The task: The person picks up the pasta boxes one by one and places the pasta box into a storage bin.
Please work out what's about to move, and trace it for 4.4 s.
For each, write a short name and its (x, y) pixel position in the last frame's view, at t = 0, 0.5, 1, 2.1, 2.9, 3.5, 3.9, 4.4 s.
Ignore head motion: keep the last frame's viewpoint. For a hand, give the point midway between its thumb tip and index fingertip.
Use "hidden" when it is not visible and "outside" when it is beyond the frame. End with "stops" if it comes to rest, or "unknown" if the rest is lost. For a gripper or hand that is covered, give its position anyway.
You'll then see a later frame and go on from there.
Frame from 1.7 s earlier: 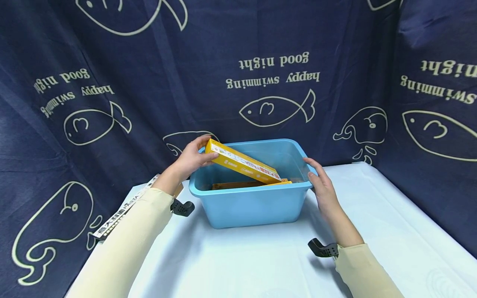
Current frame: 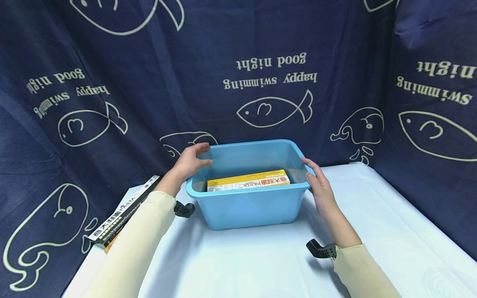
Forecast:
orange pasta box: (109, 246) (109, 246) (109, 246) (109, 246) (109, 246) (109, 246) (109, 246) (147, 218)
left hand: (210, 152) (209, 150) (202, 148) (182, 169) (166, 187) (151, 201) (143, 212) (136, 224)

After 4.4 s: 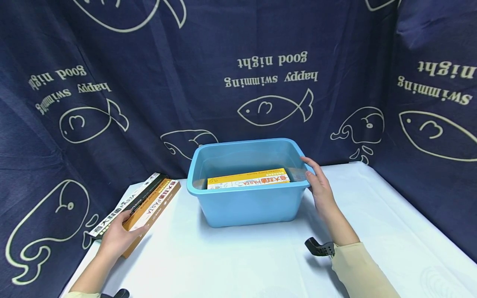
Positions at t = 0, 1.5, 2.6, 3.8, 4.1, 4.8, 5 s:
orange pasta box: (148, 215) (146, 214) (148, 201) (152, 179) (158, 174) (179, 166) (182, 165)
left hand: (136, 220) (133, 224) (133, 212) (135, 192) (138, 186) (156, 178) (159, 176)

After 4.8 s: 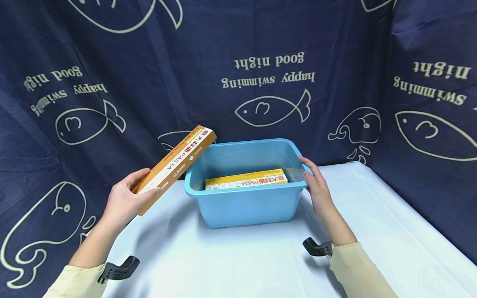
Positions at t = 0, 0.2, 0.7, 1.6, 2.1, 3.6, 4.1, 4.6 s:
orange pasta box: (173, 168) (176, 166) (190, 163) (210, 161) (224, 165) (240, 176) (240, 177) (244, 178)
left hand: (154, 179) (157, 177) (168, 173) (185, 168) (199, 168) (225, 174) (231, 175) (235, 174)

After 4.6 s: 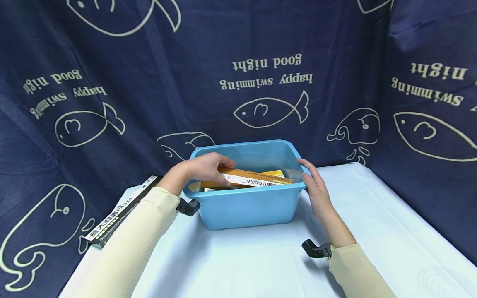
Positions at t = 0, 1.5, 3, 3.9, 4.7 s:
orange pasta box: (242, 180) (259, 184) stops
left hand: (233, 175) (208, 156) (136, 178) (110, 202) (107, 219)

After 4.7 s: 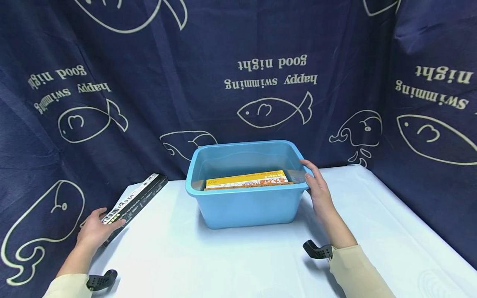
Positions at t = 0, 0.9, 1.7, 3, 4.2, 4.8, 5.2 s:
black pasta box: (131, 208) (132, 206) (130, 203) (124, 193) (132, 173) (141, 163) (158, 157)
left hand: (108, 216) (106, 225) (105, 215) (95, 198) (98, 183) (104, 173) (119, 165)

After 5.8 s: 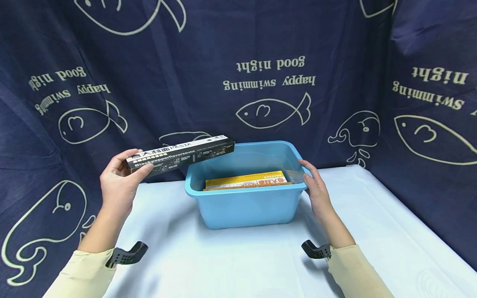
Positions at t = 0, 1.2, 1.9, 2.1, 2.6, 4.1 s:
black pasta box: (181, 156) (215, 162) (225, 166) (227, 165) (230, 164) (241, 166)
left hand: (143, 159) (185, 155) (197, 155) (200, 153) (202, 154) (210, 159)

